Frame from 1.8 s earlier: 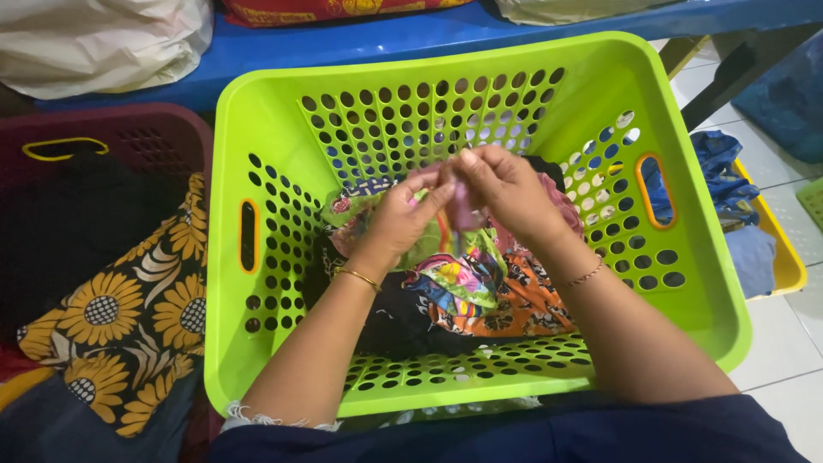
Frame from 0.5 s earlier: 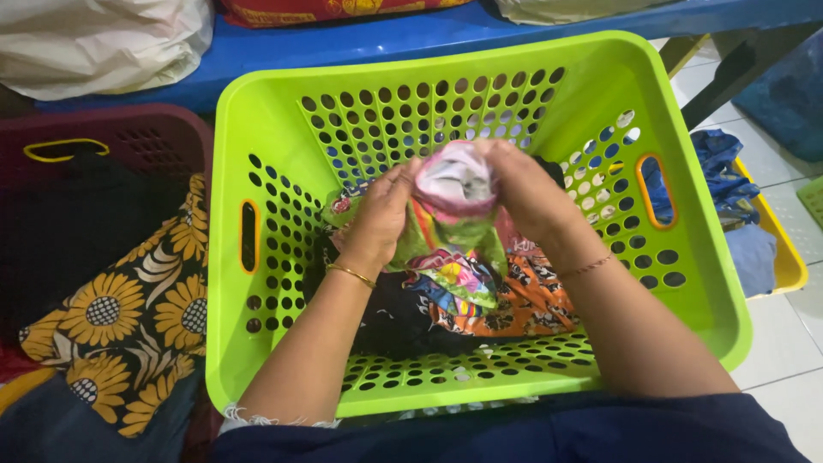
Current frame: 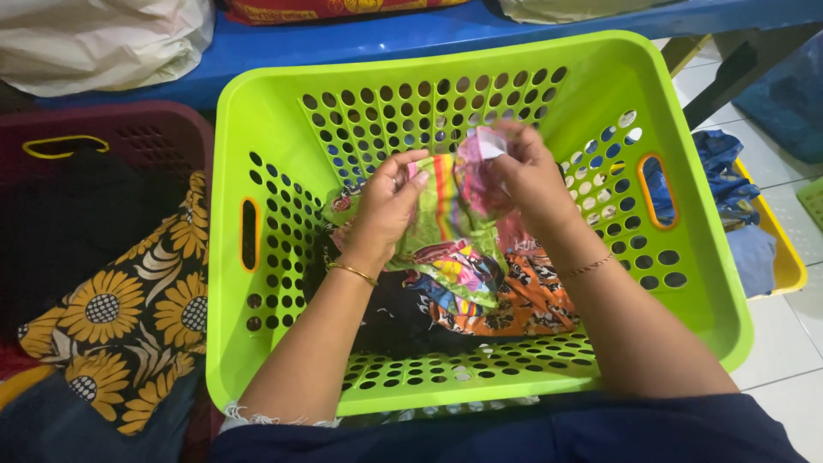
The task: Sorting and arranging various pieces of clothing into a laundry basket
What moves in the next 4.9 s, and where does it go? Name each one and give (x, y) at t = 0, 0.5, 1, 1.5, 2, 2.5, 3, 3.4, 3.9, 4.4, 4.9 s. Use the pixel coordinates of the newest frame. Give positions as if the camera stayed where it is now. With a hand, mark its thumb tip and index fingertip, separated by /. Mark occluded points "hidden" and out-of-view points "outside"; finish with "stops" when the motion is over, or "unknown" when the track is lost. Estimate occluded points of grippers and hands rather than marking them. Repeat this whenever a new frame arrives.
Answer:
green and pink cartoon-print garment: (450, 225) (451, 240) (463, 213) (448, 252) (465, 222) (449, 253) (462, 222) (455, 236) (455, 248) (440, 217) (458, 199)
left hand: (428, 183)/(428, 158) (447, 201)/(444, 162) (404, 196)/(405, 185) (435, 192)/(440, 197) (441, 207)/(435, 204) (445, 199)/(446, 197) (440, 188)/(439, 194) (435, 174)/(430, 199) (470, 213)/(455, 170) (372, 147)/(380, 150) (370, 145)/(371, 149)
right hand: (490, 169)/(491, 132) (463, 182)/(456, 180) (558, 115)/(550, 117) (428, 226)/(425, 172) (495, 138)/(497, 139) (449, 228)/(437, 194) (492, 156)/(492, 149) (467, 172)/(466, 158) (450, 202)/(444, 185) (483, 193)/(480, 175) (559, 121)/(549, 133)

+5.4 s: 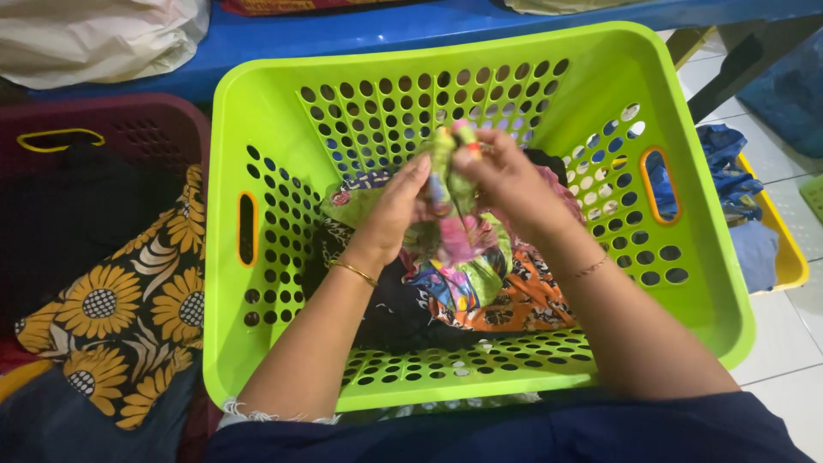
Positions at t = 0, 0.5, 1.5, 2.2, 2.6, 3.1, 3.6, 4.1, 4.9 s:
green and pink cartoon-print garment: (453, 225) (472, 214) (473, 185) (417, 185) (456, 162) (414, 184) (466, 185) (438, 214) (450, 223)
left hand: (430, 158)/(437, 153) (473, 211)/(460, 188) (474, 248)/(436, 180) (402, 148)/(403, 118) (472, 234)/(441, 195) (381, 129)/(408, 127) (482, 228)/(442, 151) (413, 158)/(421, 168) (409, 151)/(435, 169)
right hand: (450, 161)/(462, 142) (474, 146)/(476, 148) (496, 130)/(500, 116) (426, 229)/(435, 216) (488, 118)/(477, 119) (436, 218)/(432, 186) (487, 131)/(483, 127) (439, 197)/(444, 186) (452, 178)/(451, 184)

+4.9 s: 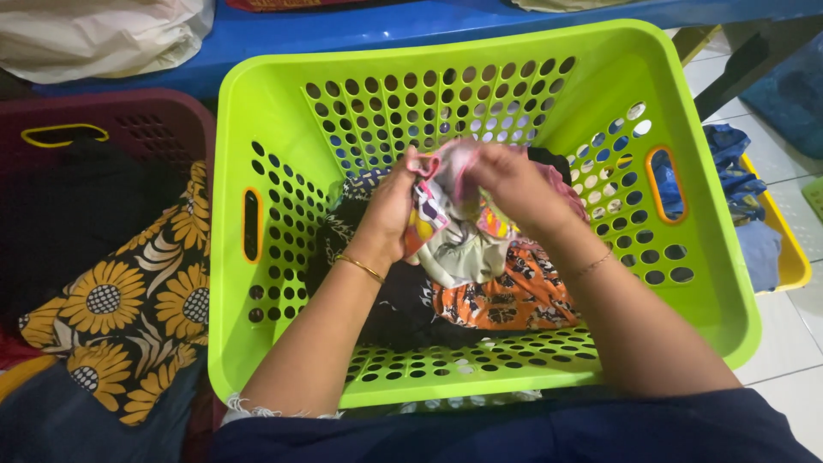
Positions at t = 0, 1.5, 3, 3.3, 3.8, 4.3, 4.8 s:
green and pink cartoon-print garment: (457, 221) (456, 223) (449, 218) (452, 218) (443, 237) (466, 226) (459, 214)
left hand: (416, 148)/(442, 167) (444, 172)/(444, 170) (425, 161)/(430, 155) (427, 160)/(430, 144) (437, 179)/(442, 135) (437, 215)/(440, 193) (433, 172)/(434, 158)
right hand: (458, 176)/(457, 182) (456, 151)/(449, 154) (467, 139)/(466, 138) (484, 147)/(483, 132) (432, 205)/(429, 158) (470, 147)/(466, 129) (498, 126)/(494, 107)

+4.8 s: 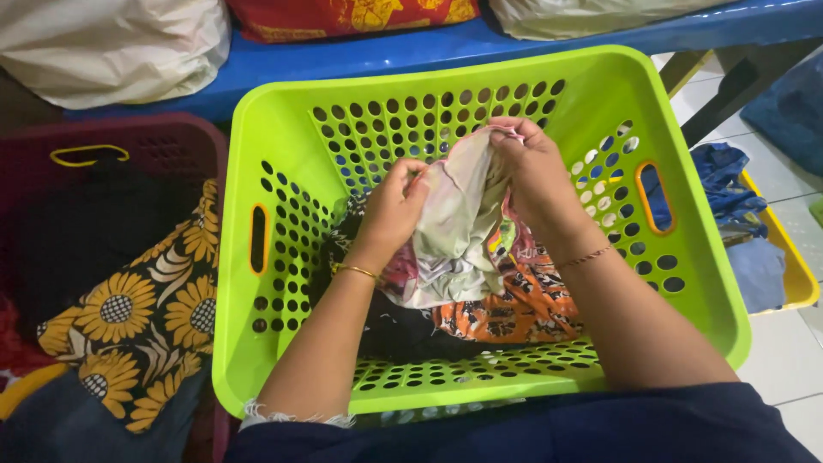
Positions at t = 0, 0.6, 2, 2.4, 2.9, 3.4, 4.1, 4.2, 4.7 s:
green and pink cartoon-print garment: (453, 225) (450, 253) (454, 245) (458, 245) (461, 246) (459, 251) (453, 234) (445, 221) (439, 229)
left hand: (427, 187)/(429, 173) (440, 178)/(453, 180) (447, 183)/(459, 180) (444, 180)/(457, 176) (443, 182)/(458, 176) (471, 225)/(450, 194) (422, 214)/(427, 193) (404, 200)/(407, 186) (420, 169)/(425, 167)
right hand: (487, 143)/(483, 125) (441, 215)/(433, 179) (446, 215)/(442, 182) (447, 218)/(440, 185) (444, 211)/(436, 179) (443, 206)/(429, 183) (460, 175)/(447, 160) (477, 137)/(475, 128) (437, 162)/(442, 154)

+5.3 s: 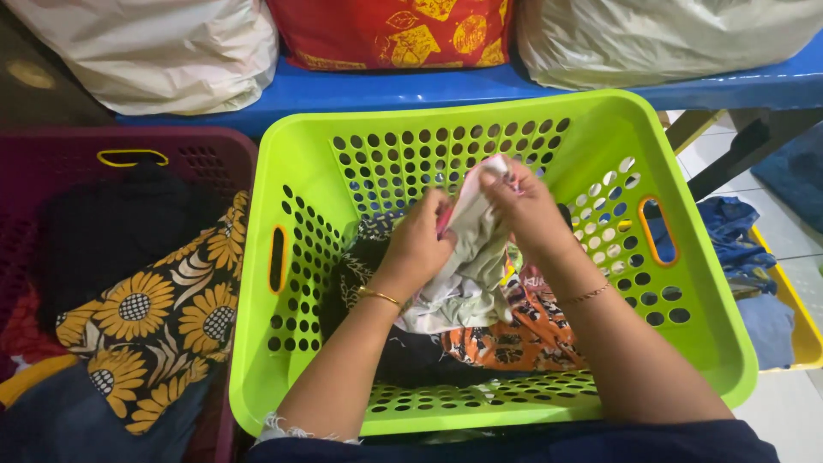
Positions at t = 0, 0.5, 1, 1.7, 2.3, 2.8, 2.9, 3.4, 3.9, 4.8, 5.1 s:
green and pink cartoon-print garment: (469, 257) (465, 226) (448, 236) (457, 258) (444, 213) (443, 270) (444, 273) (472, 244) (456, 251) (472, 248) (468, 246)
left hand: (453, 239)/(448, 214) (406, 185)/(413, 177) (384, 170)/(395, 169) (460, 235)/(459, 200) (381, 140)/(383, 120) (436, 204)/(447, 189) (443, 204)/(444, 190) (438, 243)/(440, 229) (407, 184)/(410, 182) (437, 211)/(437, 225) (432, 199)/(439, 210)
right hand: (472, 183)/(470, 187) (537, 151)/(531, 156) (512, 147)/(505, 139) (479, 200)/(478, 199) (504, 155)/(511, 136) (447, 221)/(456, 181) (434, 243)/(450, 178) (524, 152)/(518, 159) (467, 225)/(473, 178) (496, 172)/(489, 177) (481, 182)/(475, 183)

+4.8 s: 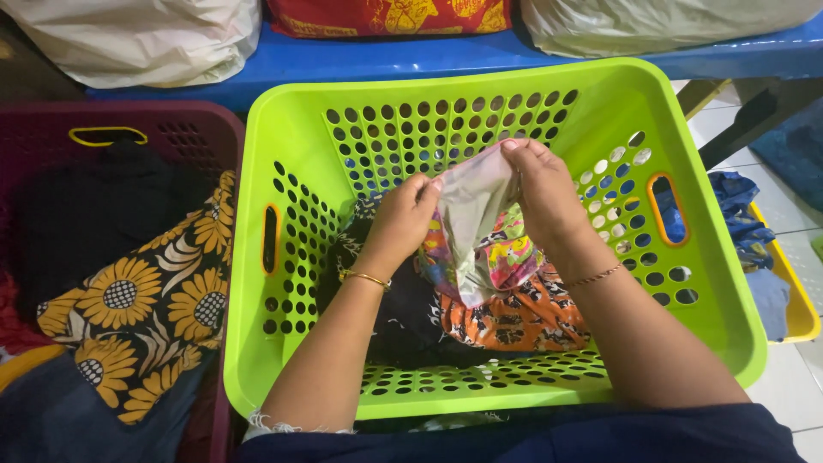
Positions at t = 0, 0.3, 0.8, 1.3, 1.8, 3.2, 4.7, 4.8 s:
green and pink cartoon-print garment: (476, 229) (472, 227) (480, 231) (472, 216) (470, 241) (432, 212) (446, 222) (453, 223)
left hand: (439, 190)/(438, 205) (434, 178)/(441, 189) (446, 210)/(449, 191) (420, 183)/(431, 174) (443, 203)/(444, 186) (367, 139)/(392, 136) (483, 251)/(455, 226) (488, 256)/(462, 231)
right hand: (502, 148)/(494, 153) (486, 158)/(479, 159) (490, 159)/(482, 163) (502, 152)/(499, 149) (464, 184)/(456, 182) (454, 213)/(470, 162) (458, 203)/(458, 206) (461, 201)/(459, 202)

